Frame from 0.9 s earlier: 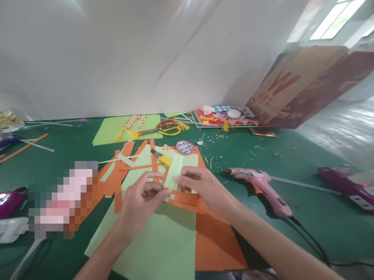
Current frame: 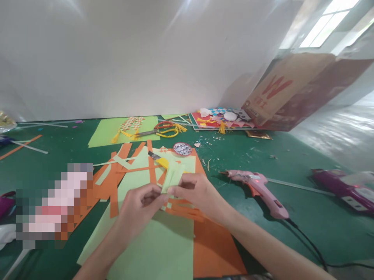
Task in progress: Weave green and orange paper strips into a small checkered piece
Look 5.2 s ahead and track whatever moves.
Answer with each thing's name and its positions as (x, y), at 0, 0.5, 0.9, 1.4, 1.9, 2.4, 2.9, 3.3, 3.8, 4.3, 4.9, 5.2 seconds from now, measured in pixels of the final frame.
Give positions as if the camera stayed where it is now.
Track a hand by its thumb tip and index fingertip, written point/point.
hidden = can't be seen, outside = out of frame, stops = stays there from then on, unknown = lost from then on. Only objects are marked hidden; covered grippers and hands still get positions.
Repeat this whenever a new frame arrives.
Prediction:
green and orange woven paper strips: (168, 196) (169, 199) (170, 201) (172, 203) (172, 203) (172, 203) (171, 204) (171, 201) (171, 200) (165, 194) (177, 209) (175, 209)
left hand: (172, 195)/(164, 204) (170, 194)/(162, 204) (171, 197)/(162, 209) (174, 201)/(165, 213) (171, 197)/(160, 213) (168, 196)/(168, 206) (168, 195)/(168, 205) (169, 197)/(166, 206) (170, 196)/(156, 210) (164, 189)/(150, 204) (172, 217)/(173, 216) (166, 218)/(169, 221)
right hand: (164, 189)/(176, 196) (163, 194)/(178, 199) (165, 194)/(178, 200) (166, 197)/(168, 198) (168, 193)/(170, 191) (169, 193)/(171, 192) (168, 190)/(171, 191) (168, 190)/(172, 194) (165, 194)/(179, 200) (171, 204)/(187, 211) (188, 215)/(204, 222) (200, 212)/(214, 221)

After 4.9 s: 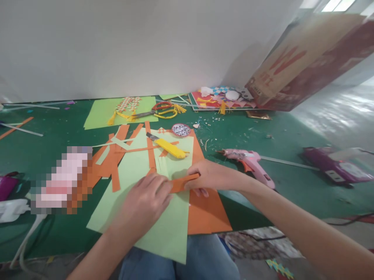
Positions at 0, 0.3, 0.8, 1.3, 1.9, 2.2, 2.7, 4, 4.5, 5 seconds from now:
right hand: (183, 188)/(197, 193) (194, 186)/(206, 192) (214, 171)/(210, 177) (188, 181)/(194, 189) (202, 169)/(201, 177) (231, 154)/(233, 160) (232, 182)/(229, 184) (207, 185)/(197, 187) (192, 193)/(179, 190) (188, 193)/(176, 188)

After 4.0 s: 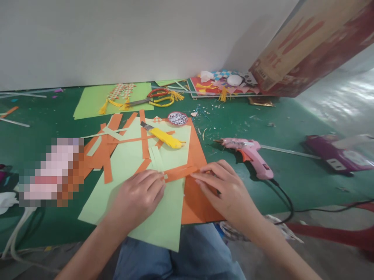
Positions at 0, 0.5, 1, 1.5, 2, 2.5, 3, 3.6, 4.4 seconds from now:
pink hot glue gun: (250, 150) (250, 150) (250, 150) (250, 150) (250, 150) (250, 150) (247, 149) (217, 151) (197, 160)
left hand: (164, 183)/(164, 185) (164, 181)/(165, 176) (164, 179)/(166, 178) (159, 185)/(162, 182) (156, 184)/(163, 182) (154, 187)/(164, 184) (160, 190)/(167, 185) stops
right hand: (201, 176)/(191, 177) (186, 184)/(172, 181) (181, 184)/(169, 180) (172, 179)/(177, 189) (174, 179)/(171, 182) (172, 179)/(169, 180) (242, 154)/(247, 154) (218, 162)/(228, 160) (207, 169)/(210, 170)

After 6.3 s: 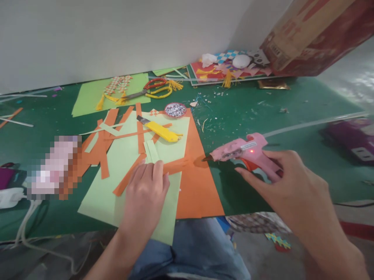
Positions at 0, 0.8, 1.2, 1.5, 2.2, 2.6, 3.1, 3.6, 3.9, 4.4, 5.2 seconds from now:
green and orange woven paper strips: (164, 167) (161, 169) (159, 171) (160, 174) (165, 176) stops
left hand: (161, 172)/(165, 169) (152, 182)/(160, 171) (144, 181)/(160, 177) (148, 177)/(160, 175) (152, 170)/(160, 174) (151, 170)/(160, 171) (153, 172)/(162, 171) (154, 171)/(161, 170) (153, 171)/(160, 169) (161, 174)/(164, 168) (152, 170)/(163, 167)

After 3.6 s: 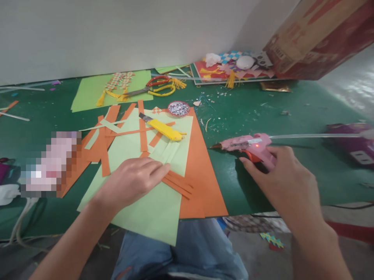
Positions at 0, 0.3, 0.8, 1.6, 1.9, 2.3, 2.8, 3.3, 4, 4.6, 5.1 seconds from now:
pink hot glue gun: (254, 145) (254, 145) (254, 146) (254, 145) (255, 146) (256, 146) (245, 142) (201, 151) (200, 152) (208, 150) (233, 147)
left hand: (158, 169)/(165, 168) (156, 169)/(164, 167) (164, 172)/(168, 166) (155, 168)/(166, 166) (159, 170)/(170, 165) (161, 167)/(163, 169) (159, 166)/(156, 171) (157, 165)/(156, 172) (156, 168)/(159, 171) (160, 164)/(161, 166) (163, 167)/(163, 166)
right hand: (246, 158)/(266, 158) (245, 157)/(265, 158) (245, 158)/(265, 157) (245, 158)/(266, 158) (246, 158)/(266, 158) (245, 160)/(265, 155) (236, 156)/(255, 151) (207, 163)/(211, 157) (209, 164)/(209, 159) (207, 164)/(218, 157) (229, 159)/(241, 155)

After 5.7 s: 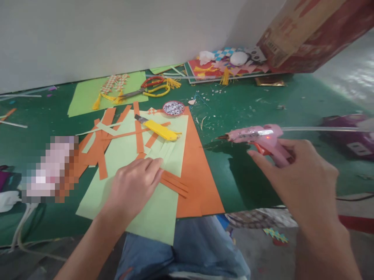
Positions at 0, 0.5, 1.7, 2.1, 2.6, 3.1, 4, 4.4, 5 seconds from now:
pink hot glue gun: (263, 138) (257, 132) (260, 141) stops
right hand: (250, 152)/(275, 150) (231, 150)/(231, 141) (262, 145)/(264, 158) (221, 159)/(223, 154) (214, 141)/(211, 149) (218, 146)/(220, 155) (214, 154)/(213, 164) (219, 168)/(216, 174) (210, 165)/(202, 167)

